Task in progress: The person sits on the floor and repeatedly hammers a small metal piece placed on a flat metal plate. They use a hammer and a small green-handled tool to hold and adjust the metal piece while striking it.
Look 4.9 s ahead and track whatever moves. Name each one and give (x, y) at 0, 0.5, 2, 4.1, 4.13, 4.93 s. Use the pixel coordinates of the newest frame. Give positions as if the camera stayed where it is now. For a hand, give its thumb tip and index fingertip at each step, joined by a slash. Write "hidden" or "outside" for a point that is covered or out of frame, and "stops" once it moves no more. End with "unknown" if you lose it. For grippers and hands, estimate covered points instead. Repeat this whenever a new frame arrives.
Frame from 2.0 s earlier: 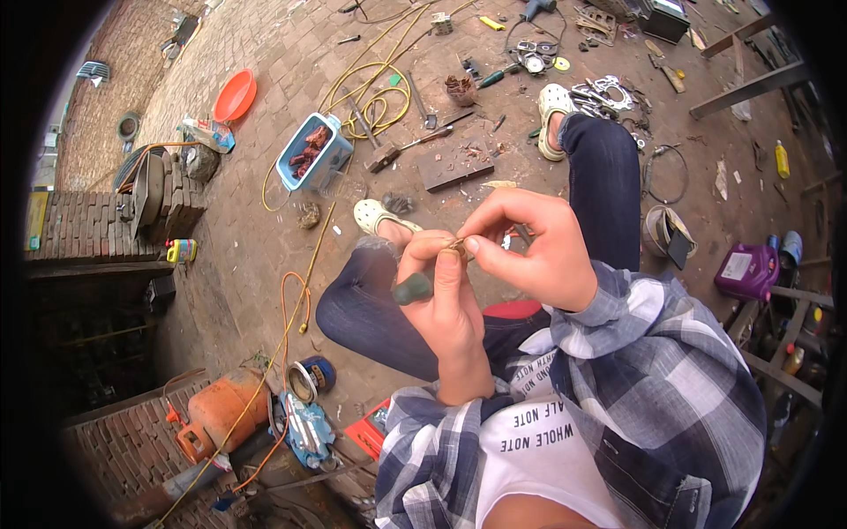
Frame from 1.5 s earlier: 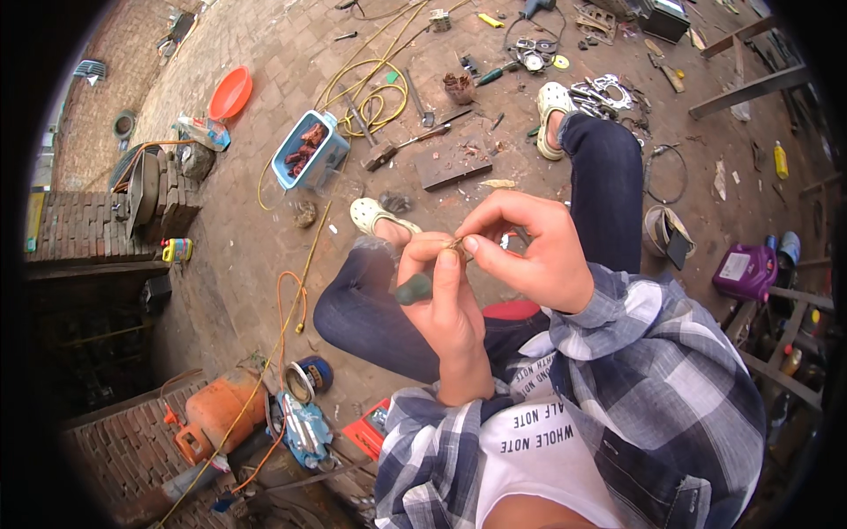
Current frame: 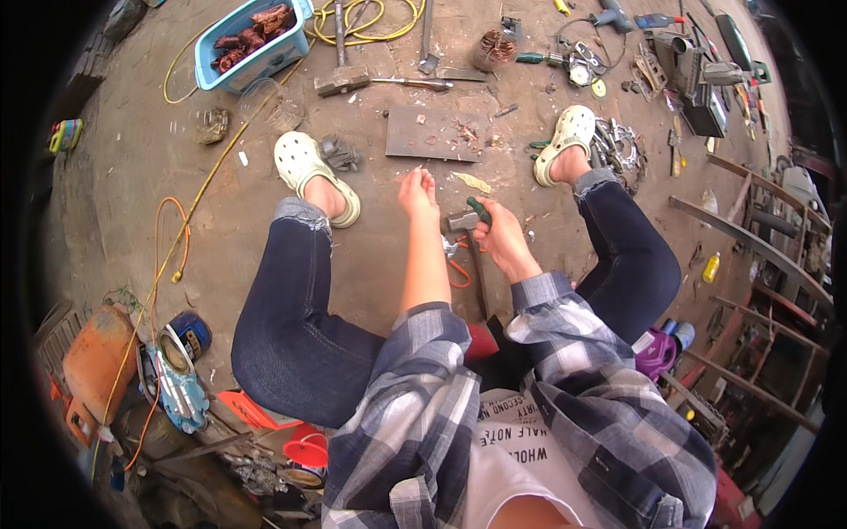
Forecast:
green-handled screwdriver: (474, 205) (453, 181) (444, 175) (451, 172) (450, 172) (443, 176)
right hand: (488, 201)/(472, 201) (464, 186)/(460, 180) (446, 173)/(447, 167) (453, 178)/(452, 168) (452, 178)/(452, 167) (445, 182)/(446, 171)

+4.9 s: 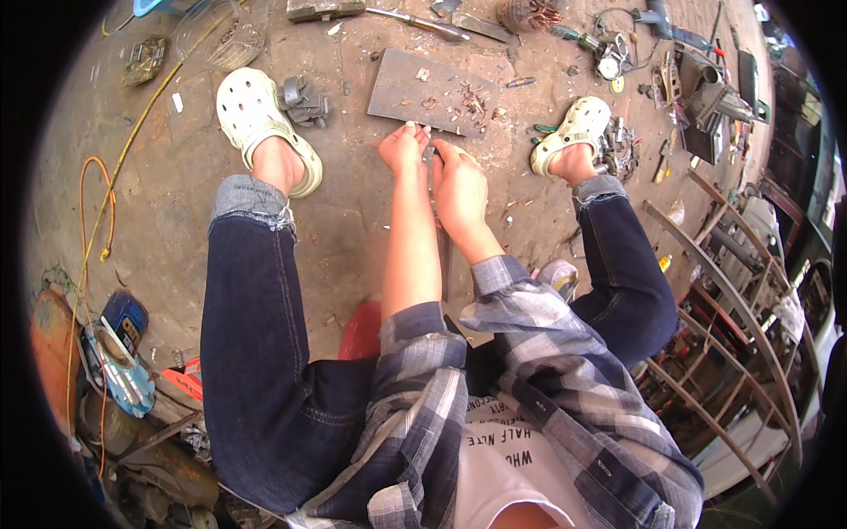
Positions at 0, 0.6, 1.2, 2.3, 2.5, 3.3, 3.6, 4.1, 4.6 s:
green-handled screwdriver: (434, 149) (436, 108) (434, 141) (451, 135) (460, 132) (490, 45) stops
small brass metal piece: (418, 126) (419, 124) (419, 125) (417, 121) (419, 124) (404, 96) (410, 92) (410, 92) (402, 84)
left hand: (409, 121)/(413, 124) (411, 122)/(413, 123) (410, 119)/(412, 123) (408, 118)/(413, 121) (409, 120)/(410, 123) (393, 104)/(392, 98) (396, 102)/(395, 98) (405, 100)/(397, 94) (402, 94)/(375, 81)
right hand: (437, 158)/(439, 142) (438, 113)/(442, 107) (439, 151)/(440, 140) (446, 132)/(448, 135) (469, 126)/(457, 136) (475, 48)/(481, 46) (474, 49)/(480, 47) stops

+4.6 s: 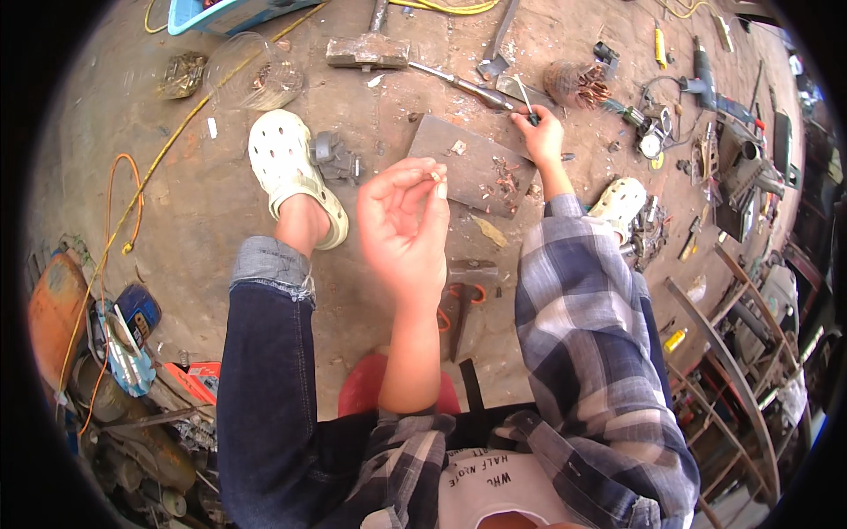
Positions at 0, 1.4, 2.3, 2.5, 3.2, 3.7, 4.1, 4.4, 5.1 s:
green-handled screwdriver: (532, 115) (523, 216) (506, 264) (516, 257) (490, 216) stops
small brass metal piece: (438, 176) (438, 149) hidden hidden (451, 183) hidden hidden hidden (451, 184)
left hand: (437, 186)/(411, 171) (436, 154)/(435, 144) (480, 187)/(481, 178) (471, 180)/(472, 175) (450, 188)/(444, 181) stops
right hand: (515, 115)/(524, 113) (512, 208)/(508, 206) (499, 258)/(504, 259) (513, 254)/(521, 255) (487, 223)/(496, 213) (493, 220)/(503, 211) (491, 222)/(500, 212) stops

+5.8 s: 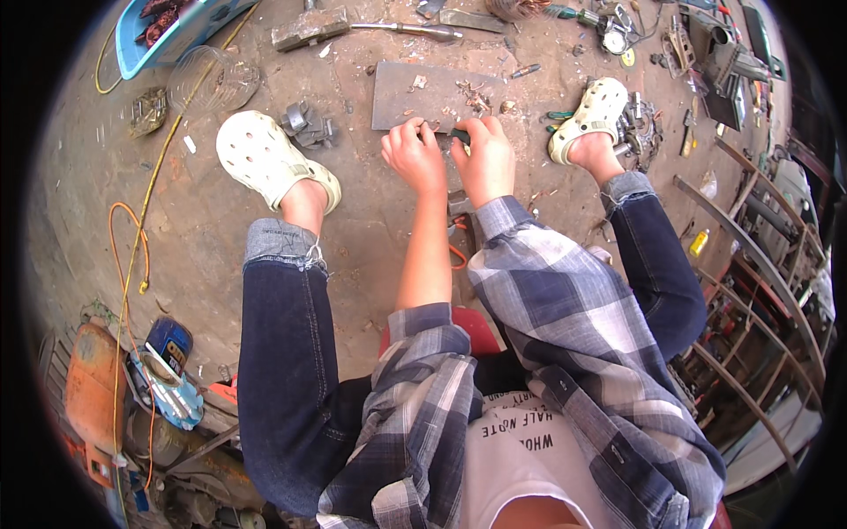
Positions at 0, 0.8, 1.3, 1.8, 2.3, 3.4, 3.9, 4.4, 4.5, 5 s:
green-handled screwdriver: (457, 134) (444, 128) (458, 124) (425, 132) (371, 140) (377, 135) (396, 135) (419, 135) (417, 134) (335, 150)
small sledge hammer with dark handle: (470, 227) (470, 227) (473, 228) (476, 228) (471, 229) (473, 227) (487, 192) (469, 198) (448, 183) (489, 189)
left hand: (425, 127)/(421, 124) (423, 129)/(417, 124) (467, 132)/(455, 116) (428, 129)/(423, 116) (390, 128)/(380, 124) (394, 122)/(385, 120) (411, 124)/(402, 121) (435, 132)/(419, 122) (441, 134)/(423, 123) (351, 132)/(349, 133)
right hand: (458, 144)/(463, 129) (448, 138)/(456, 123) (456, 126)/(471, 107) (464, 224)/(481, 216) (461, 233)/(475, 220) (463, 231)/(476, 216) (483, 198)/(474, 215) (464, 213)/(457, 215) (452, 205)/(453, 210) (481, 207)/(488, 223)

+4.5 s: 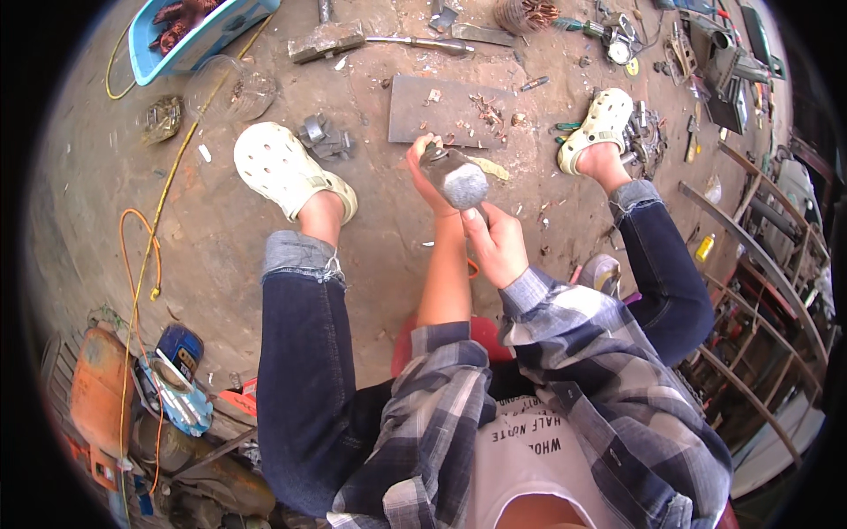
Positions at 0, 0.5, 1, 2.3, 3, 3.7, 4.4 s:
green-handled screwdriver: (431, 149) (353, 165) (386, 193) (468, 207) (413, 190) (561, 201) (544, 229)
small brass metal piece: hidden hidden hidden hidden (453, 175) (622, 190) (613, 194)
small sledge hammer with dark handle: (466, 198) (502, 201) (496, 218) (485, 238) stops
left hand: (455, 149)/(438, 138) (369, 147)/(366, 148) (393, 186)/(397, 196) (470, 216)/(464, 214) (430, 181)/(430, 182) (604, 191)/(604, 177) (603, 200)/(597, 185)
right hand: (469, 219)/(468, 223) (494, 220)/(500, 235) (491, 236)/(506, 232) (485, 201)/(487, 201) (461, 172)/(464, 174) (634, 190)/(627, 181) (612, 205)/(624, 182)

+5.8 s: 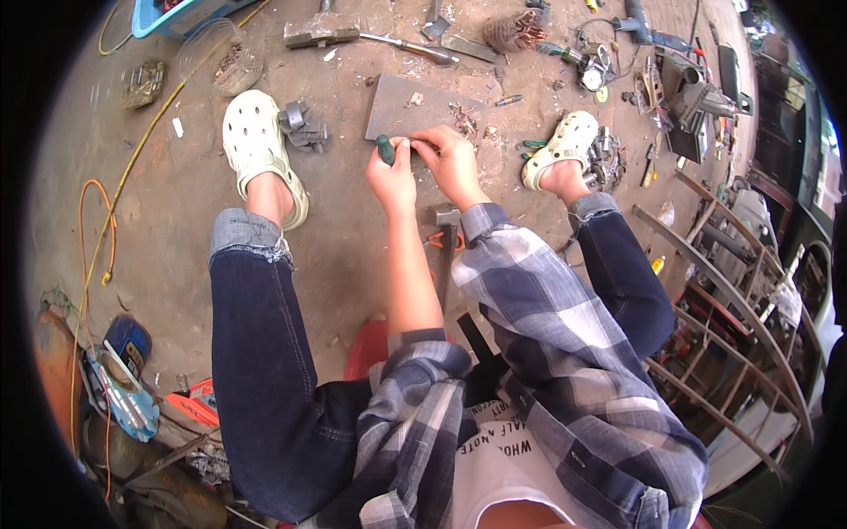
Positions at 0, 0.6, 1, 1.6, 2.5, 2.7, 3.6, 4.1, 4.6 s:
green-handled screwdriver: (386, 149) (382, 152) (469, 159) (475, 142) (441, 133) (442, 134) (441, 134) (432, 131) (433, 131)
left hand: (406, 140)/(406, 141) (397, 139)/(392, 142) (460, 155)/(452, 145) (408, 136)/(403, 138) (406, 138)/(404, 138) (407, 137)/(404, 138) (407, 138)/(404, 138) (403, 136)/(397, 137) (685, 398)/(671, 401)
right hand: (418, 145)/(418, 137) (449, 183)/(454, 167) (460, 156)/(468, 152) (464, 140)/(478, 137) (440, 140)/(449, 127) (440, 142)/(446, 129) (441, 141)/(449, 129) (431, 137)/(439, 126) (430, 138)/(439, 128)

